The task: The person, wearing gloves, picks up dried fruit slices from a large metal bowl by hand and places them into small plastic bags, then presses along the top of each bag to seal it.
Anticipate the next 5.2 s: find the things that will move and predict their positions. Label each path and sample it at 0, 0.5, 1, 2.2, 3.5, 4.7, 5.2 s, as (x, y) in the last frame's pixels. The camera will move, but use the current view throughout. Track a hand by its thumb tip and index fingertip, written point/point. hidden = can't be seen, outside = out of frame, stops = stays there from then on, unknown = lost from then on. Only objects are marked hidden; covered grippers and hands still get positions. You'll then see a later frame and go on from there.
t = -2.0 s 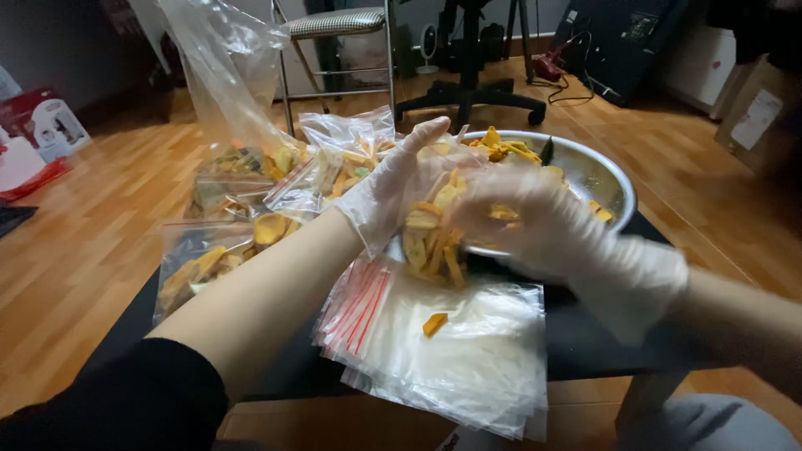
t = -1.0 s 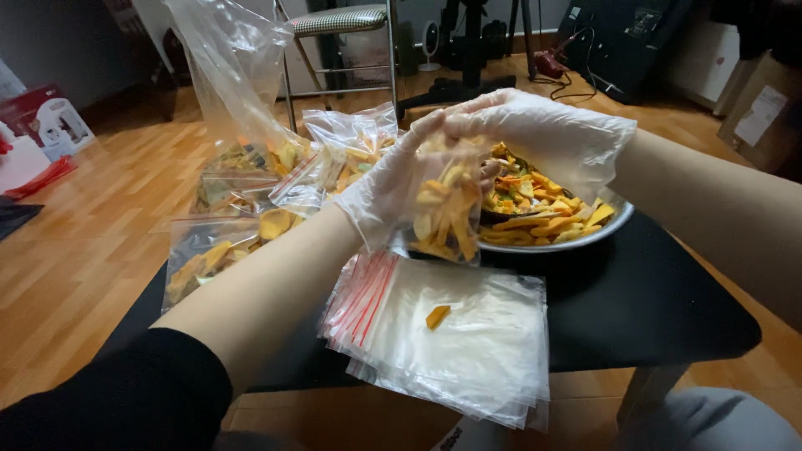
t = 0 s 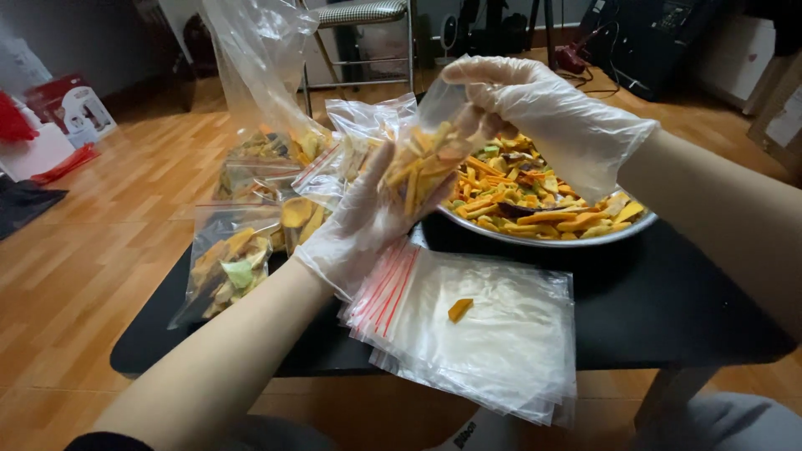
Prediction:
clear zip bag of dried fruit slices: (429, 153) (434, 149) (422, 146) (430, 156) (431, 160) (451, 154) (435, 153)
handful of dried fruit slices: hidden hidden hidden (541, 117) (520, 103) (508, 74) hidden
left hand: (384, 140)/(435, 131) (408, 171)/(433, 153) (397, 164)/(412, 160) (409, 172)/(427, 154) (401, 159)/(431, 154) (418, 170)/(452, 148) (410, 172)/(434, 149)
right hand: (469, 90)/(443, 79) (467, 314)/(448, 284) (487, 188)/(490, 177) (513, 130)/(523, 127) (484, 101)/(507, 120) (483, 19)/(494, 65) (509, 47)/(481, 103)

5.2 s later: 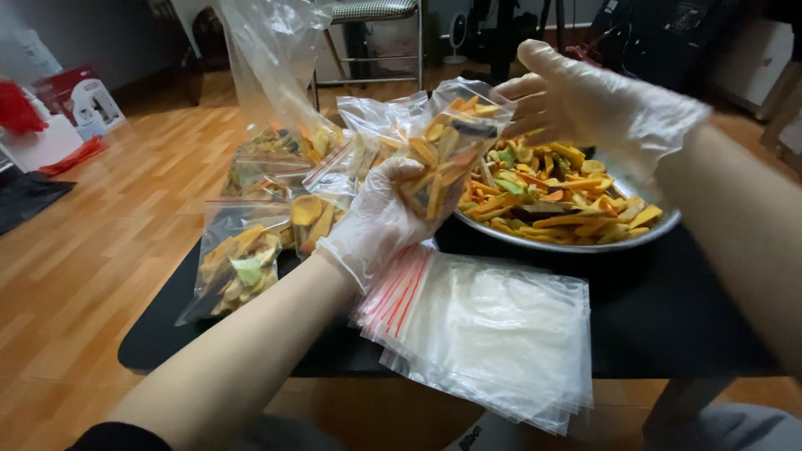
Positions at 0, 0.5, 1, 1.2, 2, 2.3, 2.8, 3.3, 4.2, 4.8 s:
clear zip bag of dried fruit slices: (449, 153) (466, 144) (433, 180) (423, 180) (423, 185) (424, 185) (423, 189) (427, 196) (426, 196) (432, 192)
left hand: (423, 171)/(448, 148) (459, 154)/(464, 133) (428, 144)/(406, 125) (430, 121)/(420, 89) (429, 125)/(419, 121) (425, 120)/(438, 102) (457, 134)/(464, 115) (451, 147)/(462, 137) (474, 145)/(476, 137) (447, 130)/(452, 134)
right hand: (530, 45)/(497, 103) (506, 99)/(509, 105) (474, 97)/(460, 112) (454, 103)/(446, 116) (478, 136)/(472, 134) (481, 136)/(477, 149) (479, 141)/(474, 145) (474, 141)/(469, 143) (465, 133)/(470, 142) (485, 133)/(488, 144)

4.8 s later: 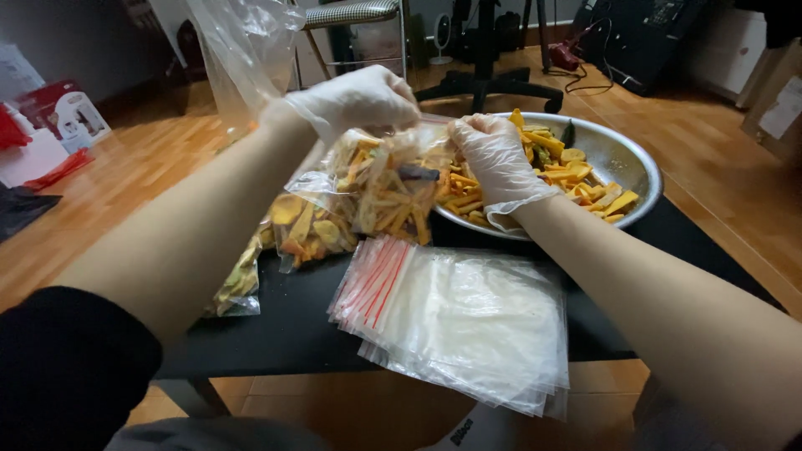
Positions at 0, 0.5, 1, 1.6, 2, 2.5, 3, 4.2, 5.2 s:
clear zip bag of dried fruit slices: (401, 185) (399, 184) (398, 184) (399, 183) (400, 184) (399, 186) (399, 184) (398, 189) (345, 143)
left hand: (411, 124)/(416, 128) (382, 121)/(384, 124) (374, 124)/(377, 127) (383, 122)/(388, 128) (391, 123)/(398, 127) (406, 126)/(413, 131) (405, 129)/(414, 132) (442, 133)/(446, 124) (372, 98)/(269, 51)
right hand: (450, 126)/(453, 137) (452, 124)/(448, 135) (449, 118)/(447, 133) (446, 127)/(448, 143) (448, 126)/(449, 142) (445, 128)/(446, 142) (444, 129)/(447, 139) (435, 135)/(438, 134) (476, 100)/(445, 141)

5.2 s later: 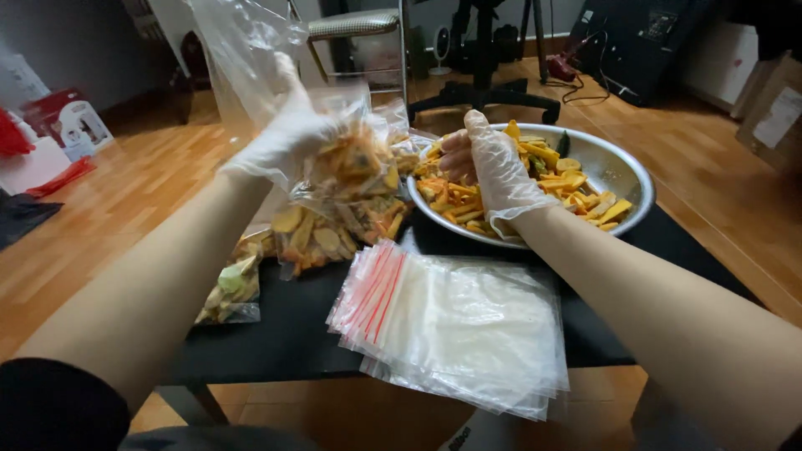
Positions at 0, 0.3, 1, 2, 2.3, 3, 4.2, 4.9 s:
clear zip bag of dried fruit slices: (345, 150) (360, 156) (314, 148) stops
bunch of empty zip bags: (449, 322) (449, 322) (446, 323) (410, 275) (413, 286) (408, 283) (360, 277) (360, 277)
clear zip bag with red seal: hidden hidden hidden hidden hidden hidden (418, 168) (446, 126)
left hand: (371, 107)/(271, 60) (390, 138)/(374, 112) (405, 320)/(406, 263) (392, 188)/(390, 198) (381, 302)/(369, 237) (391, 272)/(384, 251) (403, 94)/(437, 117) (366, 232)/(350, 230)
right hand: (474, 110)/(443, 149) (468, 112)/(440, 143) (466, 114)/(438, 143) (466, 116)/(440, 145) (463, 119)/(438, 145) (462, 120)/(440, 150) (436, 176)/(424, 158) (464, 112)/(445, 96)

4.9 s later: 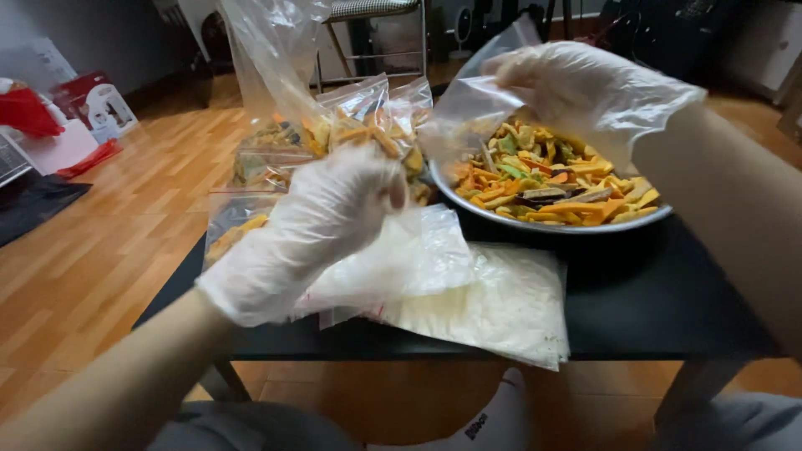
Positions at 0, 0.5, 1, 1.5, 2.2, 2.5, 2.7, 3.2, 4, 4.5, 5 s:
clear zip bag with red seal: (474, 106) (446, 148) (447, 145) (449, 146) (451, 154) (470, 150) (464, 161) (467, 151) (457, 123) (450, 113) (439, 121)
left hand: (390, 212)/(375, 210) (453, 54)/(442, 78) (463, 95)/(450, 91) (464, 88)/(453, 94) (454, 108)/(459, 115) (464, 108)/(452, 112) (466, 125)/(473, 132) (555, 87)/(517, 116) (477, 85)/(468, 105) (464, 77)/(465, 78) (454, 136)/(467, 56)
right hand: (494, 91)/(474, 75) (433, 103)/(418, 94) (476, 64)/(439, 83) (486, 63)/(428, 84) (454, 117)/(431, 101) (472, 112)/(475, 99) (518, 73)/(510, 84) (558, 28)/(492, 93) (465, 30)/(430, 83) outside/(409, 52) (461, 2)/(409, 51)

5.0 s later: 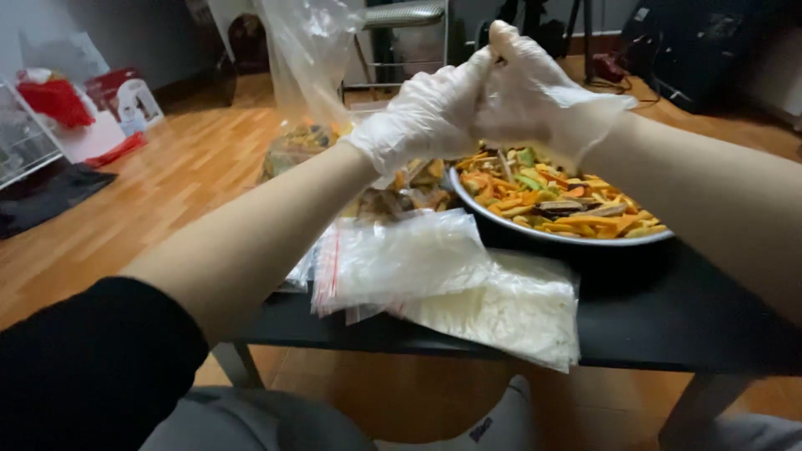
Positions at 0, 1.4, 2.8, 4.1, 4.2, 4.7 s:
clear zip bag with red seal: (464, 135) (478, 184) (479, 156) (493, 170) (473, 148) (464, 168)
handful of dried fruit slices: hidden (591, 166) (577, 150) (547, 127) (521, 126) hidden
left hand: (478, 150)/(495, 77) (484, 222)/(468, 194) (491, 187)/(494, 160) (530, 166)/(510, 118) (516, 151)/(491, 101) (509, 163)/(490, 90)
right hand: (491, 25)/(438, 68) (551, 150)/(543, 153) (560, 149)/(558, 156) (517, 102)/(510, 118) (529, 110)/(517, 127) (543, 185)/(544, 185)

